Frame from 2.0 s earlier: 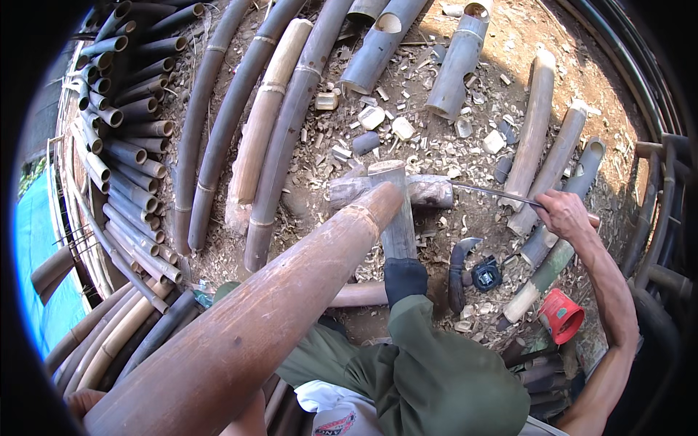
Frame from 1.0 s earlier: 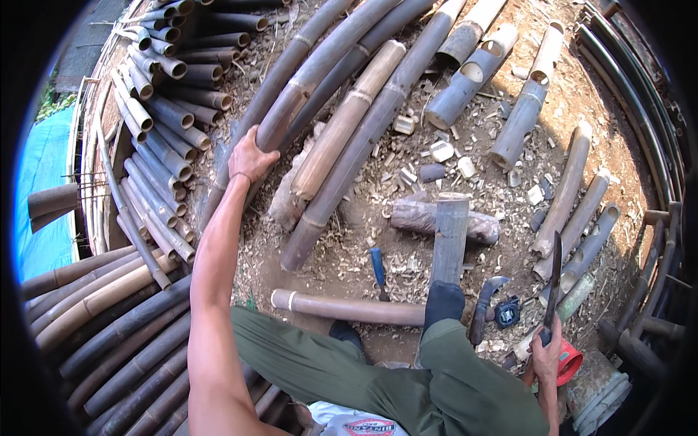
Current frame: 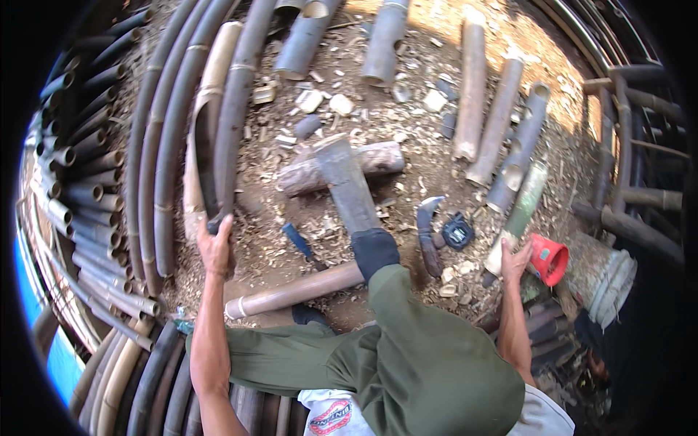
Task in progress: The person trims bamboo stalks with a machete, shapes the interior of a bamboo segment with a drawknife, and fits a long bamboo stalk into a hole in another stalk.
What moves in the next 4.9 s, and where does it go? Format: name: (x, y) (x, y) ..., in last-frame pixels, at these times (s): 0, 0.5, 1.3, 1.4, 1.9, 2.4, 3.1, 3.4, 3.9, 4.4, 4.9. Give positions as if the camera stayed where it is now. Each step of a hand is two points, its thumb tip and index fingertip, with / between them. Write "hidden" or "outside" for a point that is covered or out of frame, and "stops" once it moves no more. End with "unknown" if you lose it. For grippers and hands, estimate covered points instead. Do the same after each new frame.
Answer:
machete with orange handle: (206, 174) (281, 166) (285, 166) (286, 167) (290, 165) (287, 173) (288, 172) (282, 174) (275, 142) (298, 215) (301, 217)
green bamboo mallet: (518, 218) (538, 192) (358, 96) (354, 101) (309, 99) (361, 54) (373, 142) (371, 158) (390, 93) (400, 114) (370, 134)
left hand: (230, 218)/(222, 207) (265, 179)/(243, 183) (268, 180)/(248, 180) (269, 180)/(249, 180) (273, 180)/(257, 182) (272, 185)/(256, 188) (268, 182)/(255, 182) (267, 182)/(253, 183) (268, 149)/(226, 154) (272, 237)/(264, 229) (276, 238)/(268, 230)
right hand: (504, 241)/(533, 235) (545, 196)/(548, 185) (489, 192)/(471, 130) (481, 190)/(466, 132) (404, 144)/(385, 61) (419, 83)/(437, 12) (416, 189)/(408, 115) (414, 195)/(397, 124) (435, 159)/(441, 105) (461, 184)/(457, 123) (441, 196)/(443, 117)

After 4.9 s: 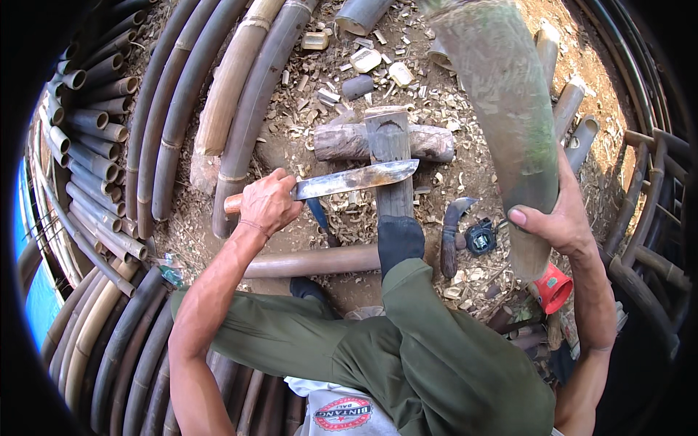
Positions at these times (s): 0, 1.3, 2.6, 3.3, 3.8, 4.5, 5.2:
machete with orange handle: (327, 184) (328, 169) (331, 184) (321, 118) (318, 128) (319, 134) (316, 204)
green bamboo mallet: (516, 131) (414, 313) (454, 234) (540, 143) (426, 121) (430, 125) (539, 90)
left hand: (294, 201)/(287, 191) (292, 183)/(284, 180) (313, 205)/(298, 188) (297, 126)/(262, 131) (298, 136)/(272, 138) (301, 135)/(272, 138) (280, 202)/(278, 183)
right hand: (515, 211)/(524, 127) (454, 276)/(414, 277) (498, 243)/(483, 192) (535, 235)/(546, 161) (472, 185)/(473, 110) (474, 174)/(474, 100) (514, 154)/(554, 91)

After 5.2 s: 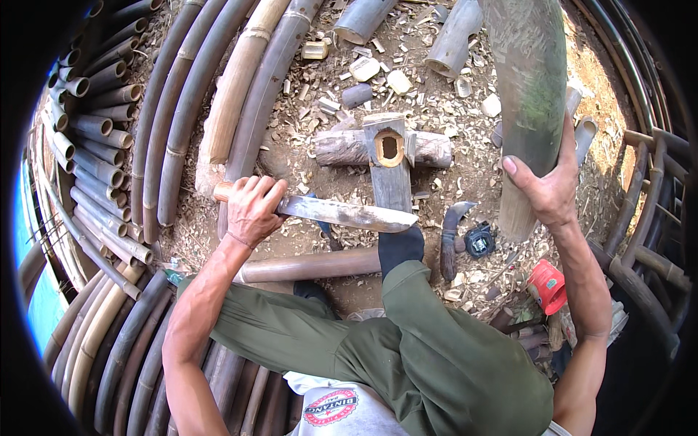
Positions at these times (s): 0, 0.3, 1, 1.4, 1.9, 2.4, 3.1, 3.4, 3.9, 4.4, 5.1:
machete with orange handle: (318, 209) (322, 180) (320, 166) (324, 164) (325, 136) (325, 190) (315, 83) stops
green bamboo mallet: (531, 98) (428, 136) (440, 174) (441, 191) (485, 111) (480, 176) (433, 248) stops
curved carving knife: (449, 240) (449, 240) (449, 240) (449, 240) (449, 240) (449, 240) (457, 226) (454, 233) (492, 228) (460, 158) (426, 169)
left hand: (284, 207)/(282, 190) (291, 198)/(286, 183) (284, 183)/(281, 170) (296, 173)/(282, 163) (302, 145)/(279, 147) (307, 184)/(285, 176) (290, 144)/(264, 115) (211, 192)/(208, 216) (219, 181)/(191, 191) (422, 159)/(455, 153) (417, 161)/(433, 180)
right hand: (508, 162)/(548, 97) (469, 202)/(474, 127) (469, 190)/(447, 157) (477, 213)/(458, 160) (487, 191)/(514, 112) (472, 233)/(506, 180) (454, 251)/(466, 245) (451, 251)/(461, 237) (486, 254)/(495, 219) (457, 173)/(453, 155) (437, 186)/(433, 167)

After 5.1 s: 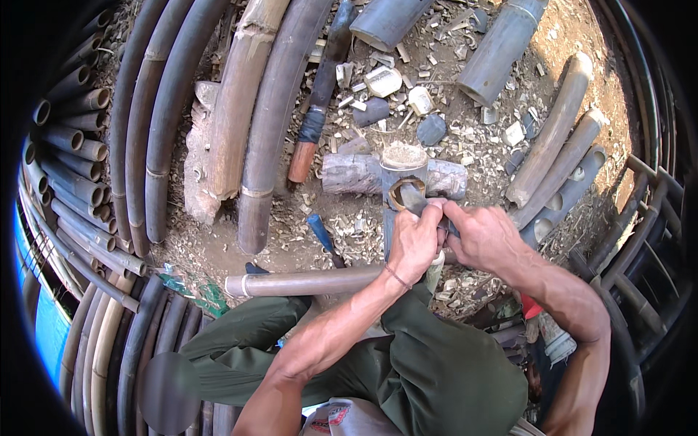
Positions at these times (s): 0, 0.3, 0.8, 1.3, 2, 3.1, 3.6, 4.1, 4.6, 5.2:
curved carving knife: (445, 221) (453, 148) (380, 241) (387, 216) (368, 250) (373, 248) (413, 244) (392, 198) (410, 250) (466, 200)
left hand: (434, 205)/(447, 227) (388, 182)/(425, 182) (377, 285)/(367, 267) (359, 231)/(357, 212) (332, 266)/(337, 246) (342, 264)/(347, 247) (406, 282)/(397, 241) (368, 200)/(364, 189) (402, 309)/(369, 272) (423, 188)/(437, 197)
right hand: (451, 235)/(450, 214) (426, 187)/(431, 181) (379, 234)/(377, 250) (412, 197)/(398, 201) (391, 234)/(369, 232) (393, 231)/(376, 236) (411, 231)/(404, 238) (416, 194)/(400, 186) (416, 252)/(404, 230) (447, 218)/(444, 203)

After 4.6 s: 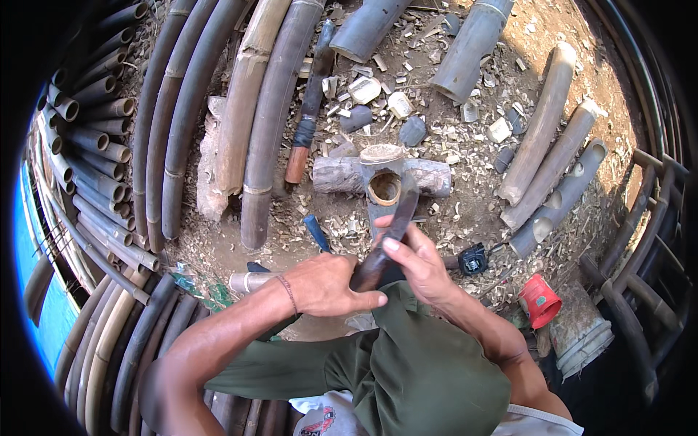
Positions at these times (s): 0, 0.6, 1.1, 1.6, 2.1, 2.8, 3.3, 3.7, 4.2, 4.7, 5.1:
curved carving knife: (387, 242) (437, 191) (421, 200) (450, 211) (387, 240) (385, 260) (401, 241) (420, 227) (422, 154) (432, 192) (438, 230)
left hand: (378, 299)/(352, 266) (396, 183)/(409, 190) (409, 182)/(423, 202) (411, 205)/(436, 198) (386, 209)/(388, 235) (388, 227)/(403, 229) (397, 218)/(401, 243) (417, 207)/(420, 227) (385, 178)/(403, 174) (383, 186)/(407, 191) (285, 373)/(289, 327)
right hand: (389, 241)/(380, 223) (422, 210)/(419, 197) (431, 211)/(429, 199) (445, 222)/(440, 209) (384, 252)/(388, 231) (406, 276)/(399, 241) (406, 260)/(403, 234) (419, 245)/(419, 220) (413, 190)/(400, 177) (418, 207)/(411, 191) (426, 232)/(435, 228)

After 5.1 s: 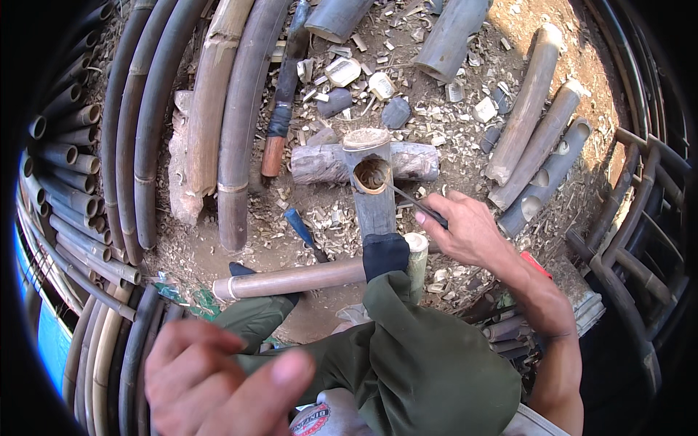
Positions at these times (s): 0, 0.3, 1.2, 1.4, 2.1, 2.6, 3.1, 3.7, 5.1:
curved carving knife: (433, 215) (439, 226) (340, 189) (352, 201) (382, 231) (340, 230) (342, 226) (387, 231) (388, 220)
right hand: (421, 217)/(430, 213) (432, 217)/(425, 223) (366, 171)/(344, 176) (399, 173)/(373, 167) (379, 217)/(376, 220) (356, 221)/(342, 220) (360, 216)/(342, 214) (377, 219)/(376, 225) (383, 206)/(380, 210)

